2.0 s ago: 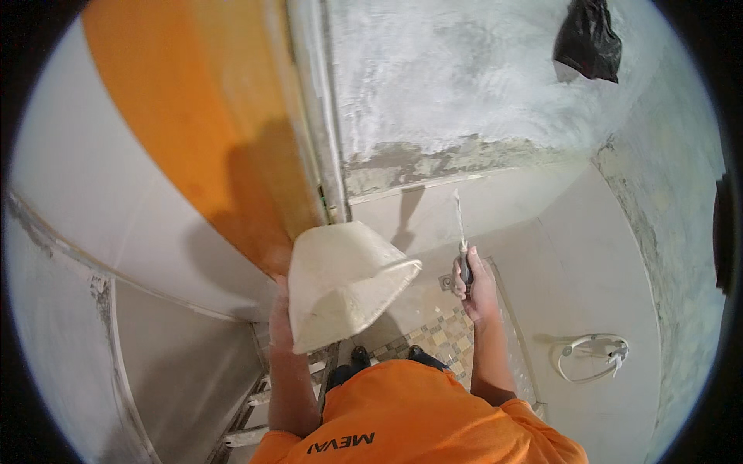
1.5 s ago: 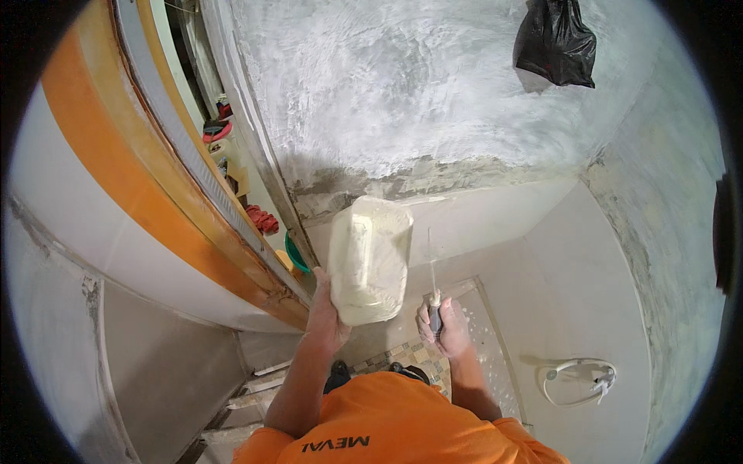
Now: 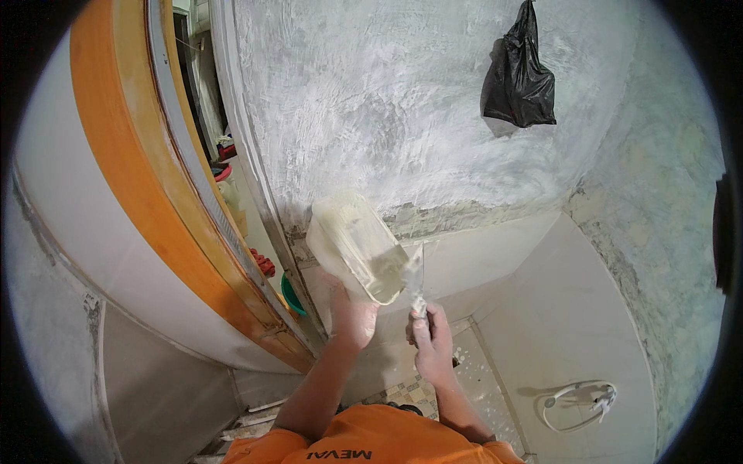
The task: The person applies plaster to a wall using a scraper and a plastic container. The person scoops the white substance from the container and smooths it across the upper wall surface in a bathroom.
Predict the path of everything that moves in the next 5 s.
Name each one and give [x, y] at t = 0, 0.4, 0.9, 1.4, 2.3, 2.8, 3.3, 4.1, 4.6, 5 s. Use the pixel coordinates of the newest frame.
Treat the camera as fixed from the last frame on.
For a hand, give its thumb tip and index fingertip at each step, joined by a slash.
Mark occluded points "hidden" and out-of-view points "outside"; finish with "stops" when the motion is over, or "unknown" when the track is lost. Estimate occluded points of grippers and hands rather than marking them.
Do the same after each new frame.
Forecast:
white plastic container: [358, 247] [336, 236] [340, 267] [377, 291] [398, 282] [407, 282] [361, 288] [294, 328] [294, 303] [290, 305]
metal scraper with dark handle: [417, 292] [384, 315] [433, 339] [395, 329] [418, 342] [454, 355] [454, 322] [390, 240] [344, 241] [444, 255]
left hand: [358, 278]/[354, 261] [340, 265]/[321, 254] [294, 273]/[320, 258] [334, 287]/[352, 278] [368, 271]/[387, 271] [385, 280]/[396, 279] [325, 289]/[344, 283] [252, 329]/[272, 316] [254, 304]/[274, 293] [250, 308]/[270, 294]
right hand: [417, 318]/[414, 311] [394, 336]/[396, 332] [450, 365]/[452, 346] [410, 356]/[406, 325] [442, 368]/[440, 352] [477, 373]/[466, 359] [465, 334]/[447, 336] [404, 251]/[420, 257] [363, 253]/[376, 251] [448, 268]/[459, 275]

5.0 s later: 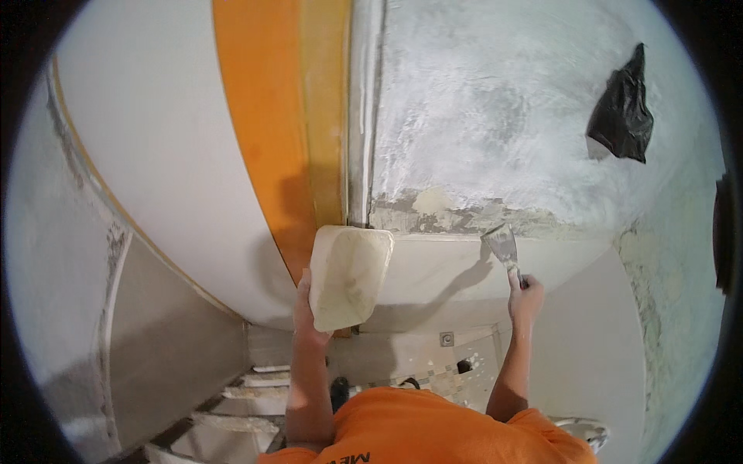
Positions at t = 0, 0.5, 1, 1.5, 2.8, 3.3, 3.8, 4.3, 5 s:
white plastic container: [348, 276] [334, 283] [336, 279] [327, 282] [345, 281] [346, 294] [336, 290] [351, 289] [354, 279]
metal scraper with dark handle: [507, 258] [421, 213] [466, 252] [480, 225] [408, 221] [519, 271] [444, 228] [495, 253] [480, 240]
left hand: [303, 271]/[327, 260] [297, 281]/[315, 269] [298, 277]/[317, 263] [287, 282]/[306, 268] [307, 278]/[328, 267] [309, 292]/[328, 282] [302, 290]/[319, 275] [314, 286]/[334, 274] [318, 274]/[338, 264]
right hand: [509, 271]/[517, 280] [434, 224]/[448, 237] [473, 273]/[478, 278] [490, 236]/[500, 249] [424, 233]/[434, 239] [517, 286]/[518, 299] [452, 237]/[468, 245] [499, 271]/[509, 289] [492, 254]/[503, 264]

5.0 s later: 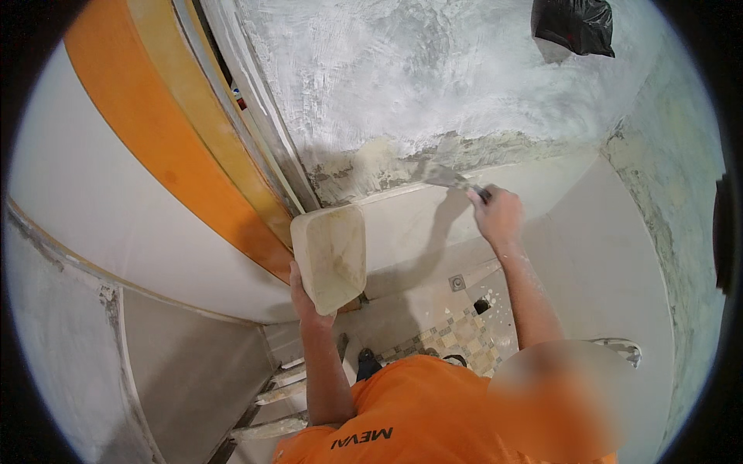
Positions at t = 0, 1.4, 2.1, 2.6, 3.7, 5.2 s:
white plastic container: [331, 258] [437, 173] [482, 245] [481, 274] [475, 245] [455, 237]
metal scraper with dark handle: [453, 181] [519, 281] [505, 307] [494, 304] [492, 300] [460, 280]
left hand: [293, 264]/[311, 247] [398, 191]/[404, 169] [457, 220]/[463, 211] [468, 245]/[466, 251] [448, 236]/[453, 199] [407, 234]/[435, 226]
right hand: [470, 193]/[485, 201] [508, 311]/[508, 312] [519, 334]/[518, 317] [520, 313]/[519, 310] [506, 325]/[508, 313] [475, 326]/[470, 291]

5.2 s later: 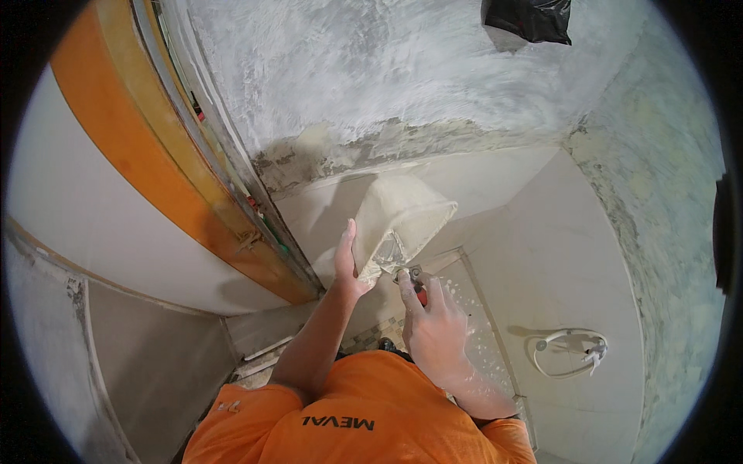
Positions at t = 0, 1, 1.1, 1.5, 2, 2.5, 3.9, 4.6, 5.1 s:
white plastic container: [398, 223] [365, 217] [362, 219] [312, 221] [336, 217] [335, 213] [299, 236] [264, 224] [295, 230]
metal scraper with dark handle: [399, 264] [429, 286] [430, 282] [380, 278] [352, 266] [340, 280] [347, 283] [369, 307] [326, 308]
left hand: [349, 220]/[378, 212] [319, 222]/[344, 209] [315, 222]/[340, 211] [264, 226]/[294, 215] [279, 221]/[313, 209] [288, 218]/[318, 207] [248, 251]/[291, 228] [217, 242]/[254, 215] [241, 243]/[276, 223]
right hand: [417, 311]/[409, 275] [460, 321]/[449, 292] [458, 320]/[448, 293] [397, 309]/[397, 285] [361, 297]/[366, 276] [351, 295]/[340, 292] [367, 318]/[363, 290] [407, 339]/[387, 312] [372, 337]/[354, 315]

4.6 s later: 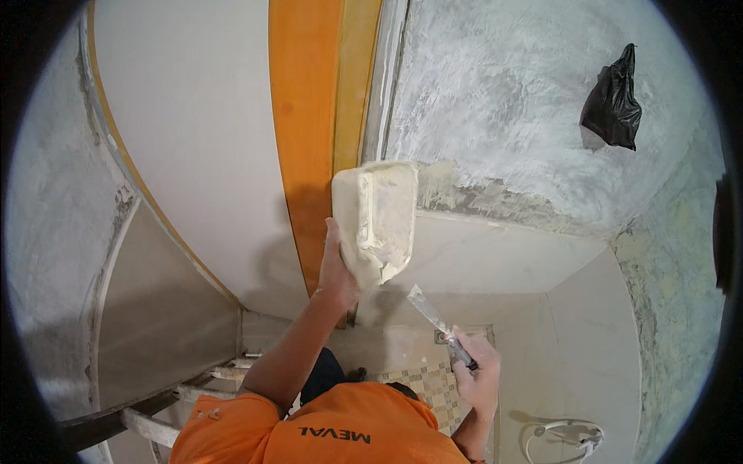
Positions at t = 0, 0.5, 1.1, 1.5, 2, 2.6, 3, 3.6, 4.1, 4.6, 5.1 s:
white plastic container: [375, 223] [398, 239] [420, 260] [392, 253] [374, 250] [331, 239] [338, 238] [348, 233] [348, 233] [344, 234] [360, 238]
metal scraper with dark handle: [440, 325] [414, 308] [433, 343] [472, 315] [465, 258] [448, 216] [457, 245] [460, 233] [464, 215] [486, 229] [457, 245]
left hand: [330, 219]/[364, 213] [350, 229]/[380, 228] [391, 236]/[409, 245] [352, 237]/[381, 238] [336, 234]/[363, 235] [304, 236]/[324, 228] [313, 232]/[329, 223] [314, 220]/[337, 215] [316, 223]/[339, 218] [320, 224]/[339, 219] [328, 226]/[351, 223]
right hand: [462, 362]/[456, 332] [443, 346]/[437, 321] [469, 362]/[456, 341] [477, 350]/[466, 333] [466, 272]/[460, 264] [453, 232]/[449, 246] [461, 257]/[456, 279] [461, 247]/[459, 270] [471, 228]/[467, 252] [489, 250]/[476, 273] [458, 256]/[450, 279]

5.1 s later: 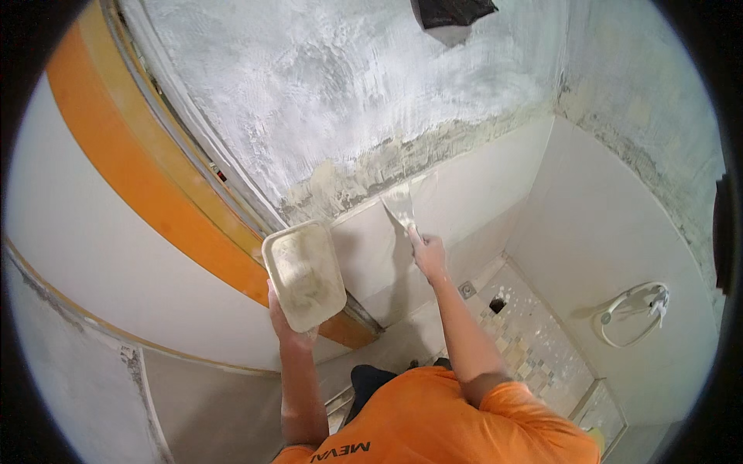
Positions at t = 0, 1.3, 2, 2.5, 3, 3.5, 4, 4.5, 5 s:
white plastic container: [304, 275] [299, 283] [319, 263] [341, 268] [303, 269] [292, 281] [310, 279] [333, 280] [331, 281]
metal scraper with dark handle: [404, 217] [391, 218] [393, 278] [397, 291] [420, 279] [377, 299] [396, 285] [360, 335] [384, 349]
left hand: [271, 284]/[290, 268] [267, 293]/[288, 275] [288, 289]/[315, 268] [314, 295]/[322, 273] [272, 306]/[285, 278] [256, 313]/[284, 284] [272, 303]/[291, 277] [285, 293]/[311, 276] [291, 285]/[312, 274]
right hand: [411, 227]/[419, 250] [400, 231]/[414, 252] [409, 290]/[402, 322] [403, 303]/[403, 330] [419, 294]/[420, 306] [395, 325]/[391, 320] [419, 319]/[418, 295] [403, 349]/[374, 331] [428, 348]/[402, 336]

